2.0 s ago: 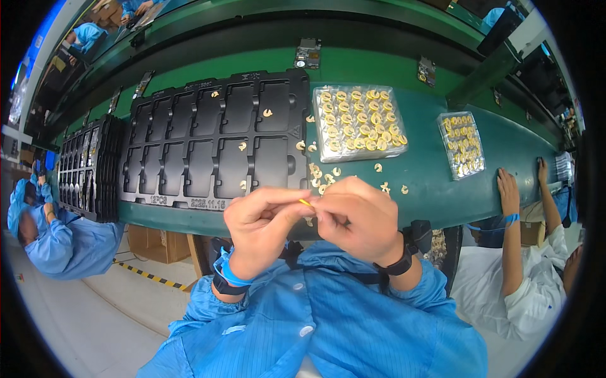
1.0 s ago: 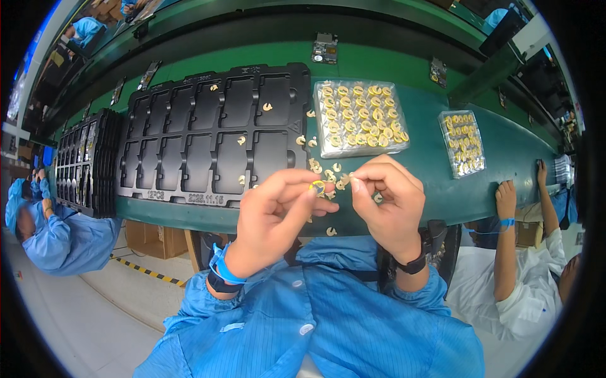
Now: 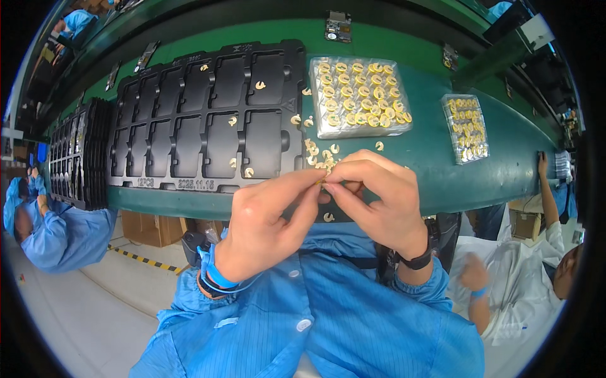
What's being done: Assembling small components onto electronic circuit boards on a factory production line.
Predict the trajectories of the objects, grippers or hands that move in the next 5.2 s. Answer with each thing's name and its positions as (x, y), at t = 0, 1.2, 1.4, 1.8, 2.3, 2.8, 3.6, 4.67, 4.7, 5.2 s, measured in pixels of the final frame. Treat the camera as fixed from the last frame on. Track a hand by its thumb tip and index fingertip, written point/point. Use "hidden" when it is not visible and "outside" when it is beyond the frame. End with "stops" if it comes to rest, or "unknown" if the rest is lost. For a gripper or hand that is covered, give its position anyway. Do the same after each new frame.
yellow-rimmed coin cell battery: (322, 182) (321, 190) (321, 193) (320, 198) (317, 205) (316, 213) (311, 202) (303, 198) (303, 198) (306, 210)
left hand: (315, 189)/(323, 171) (310, 200)/(320, 183) (306, 197)/(320, 185) (304, 201)/(320, 195) (302, 201)/(318, 199) (298, 204)/(313, 206) (293, 205)/(309, 184) (288, 207)/(304, 190) (288, 207)/(305, 191) (284, 208)/(300, 198)
right hand: (334, 187)/(334, 175) (332, 194)/(329, 181) (331, 196)/(328, 184) (328, 205)/(328, 198) (326, 207)/(324, 197) (320, 213)/(323, 206) (329, 207)/(325, 194) (322, 208)/(323, 203) stops

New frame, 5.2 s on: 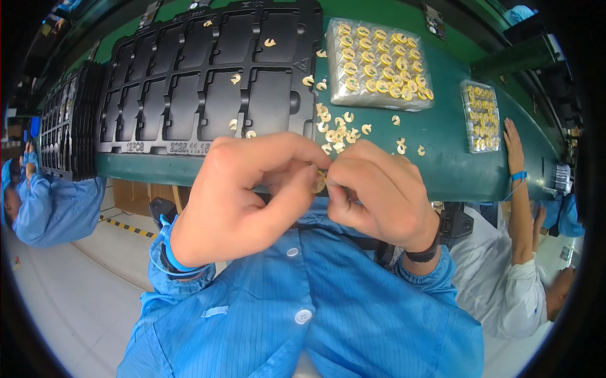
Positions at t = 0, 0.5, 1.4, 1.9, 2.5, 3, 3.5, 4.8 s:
yellow-rimmed coin cell battery: (319, 181) (319, 177) (313, 154) (313, 162) (314, 166) (319, 172) (319, 171) (319, 156)
left hand: (295, 177)/(313, 167) (301, 170)/(318, 166) (303, 140)/(306, 137) (308, 148)/(309, 149) (303, 160)/(302, 165) (307, 160)/(309, 160) (307, 162)/(306, 162) (295, 153)/(308, 135)
right hand: (335, 184)/(342, 176) (343, 180)/(343, 168) (333, 168)/(337, 153) (334, 175)/(335, 158) (334, 192)/(333, 177) (333, 178)/(336, 167) (347, 164)/(351, 156) (396, 155)/(403, 147)

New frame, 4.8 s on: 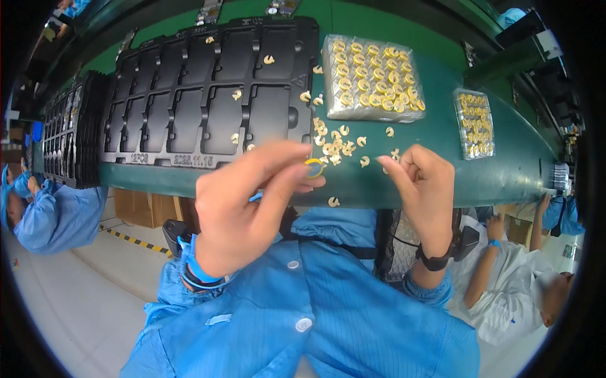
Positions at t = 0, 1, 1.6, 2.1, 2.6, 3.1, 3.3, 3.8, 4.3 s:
yellow-rimmed coin cell battery: (313, 167) (350, 302) (400, 237) (419, 143) (442, 93) (464, 113) (443, 109) (357, 145) (354, 143)
black circuit board with metal shield: (281, 6) (281, 6) (281, 6) (281, 6) (329, 7) outside (399, 35) (405, 102) (400, 101)
left hand: (292, 165)/(303, 149) (330, 270)/(333, 264) (377, 217)/(375, 210) (394, 144)/(396, 136) (315, 15)/(300, 9) outside (352, 43)/(357, 36) (336, 129)/(353, 108) (334, 130)/(349, 108)
right hand: (389, 165)/(395, 157) (396, 256)/(398, 246) (412, 227)/(407, 207) (402, 152)/(399, 143) (439, 101)/(436, 97) (457, 119)/(456, 114) (435, 119)/(440, 112) (369, 146)/(374, 145) (365, 144)/(375, 144)

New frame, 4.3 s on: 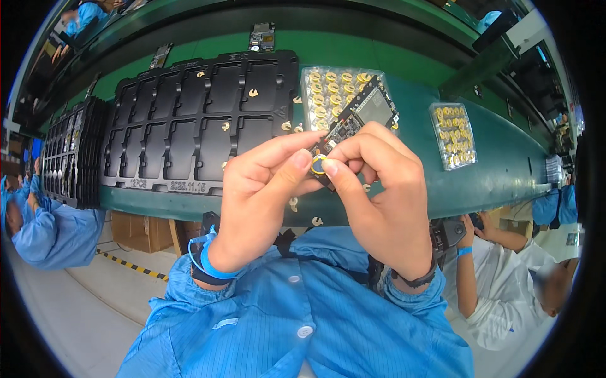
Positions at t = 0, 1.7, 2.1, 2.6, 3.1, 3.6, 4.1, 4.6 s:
yellow-rimmed coin cell battery: (319, 164) (309, 144) (371, 41) (390, 42) stops
black circuit board with metal shield: (358, 125) (354, 116) (380, 28) (391, 34) stops
black circuit board with metal shield: hidden (488, 89) (488, 89) (488, 89) (482, 96) (516, 131) (248, 118) (203, 103)
left hand: (305, 154)/(320, 134) (309, 140)/(312, 118) (275, 65)/(277, 55) (272, 90)/(275, 81) (219, 118)/(221, 112) (297, 145)/(304, 131) (239, 126)/(248, 120) (196, 101)/(189, 95)
right hand: (333, 165)/(342, 164) (360, 153)/(367, 135) (385, 33)/(386, 36) (432, 110)/(433, 113) (478, 95)/(486, 99) (524, 146)/(518, 141) (312, 175)/(322, 142) (368, 109)/(373, 102)

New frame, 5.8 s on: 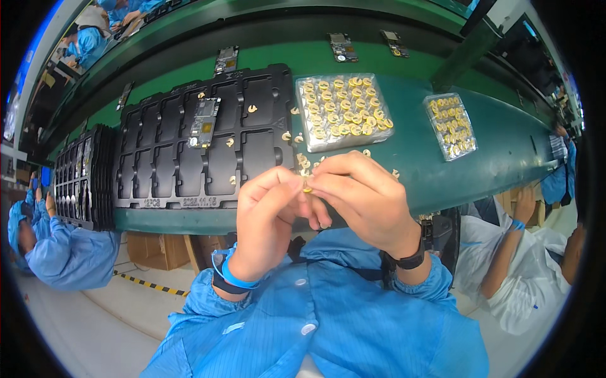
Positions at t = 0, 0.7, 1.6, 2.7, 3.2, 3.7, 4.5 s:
yellow-rimmed coin cell battery: (307, 187) (310, 183) (317, 177) (356, 172) (400, 126) (395, 123) (315, 192)
black circuit board with metal shield: (343, 47) (343, 47) (343, 47) (343, 47) (343, 47) (400, 29) (326, 144)
left hand: (290, 176)/(305, 199) (305, 187)/(311, 179) (316, 185)/(321, 171) (338, 178)/(348, 165) (380, 52)/(363, 44) (387, 51)/(377, 47) (293, 190)/(307, 152)
right hand: (328, 196)/(322, 183) (323, 186)/(320, 178) (332, 178)/(332, 174) (364, 173)/(360, 169) (404, 129)/(402, 130) (398, 127)/(397, 129) (330, 191)/(332, 189)

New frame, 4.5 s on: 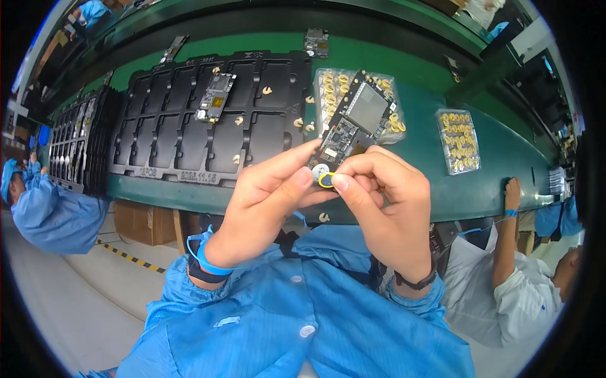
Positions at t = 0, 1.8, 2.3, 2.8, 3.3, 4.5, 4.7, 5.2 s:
yellow-rimmed coin cell battery: (327, 180) (305, 187) (304, 177) (387, 67) hidden (430, 60) stops
black circuit board with metal shield: (355, 125) (316, 149) (336, 135) (400, 40) (414, 48) stops
left hand: (305, 173)/(323, 139) (307, 189)/(318, 148) (307, 184)/(316, 153) (346, 96)/(336, 74) (328, 121)/(334, 105) (324, 171)/(328, 165) (316, 169)/(317, 163) (320, 173)/(322, 155)
right hand: (342, 180)/(345, 179) (333, 187)/(318, 176) (326, 188)/(317, 176) (407, 57)/(403, 65) (391, 69)/(395, 65) (338, 181)/(343, 162) (339, 178)/(340, 163) (338, 177)/(342, 168)

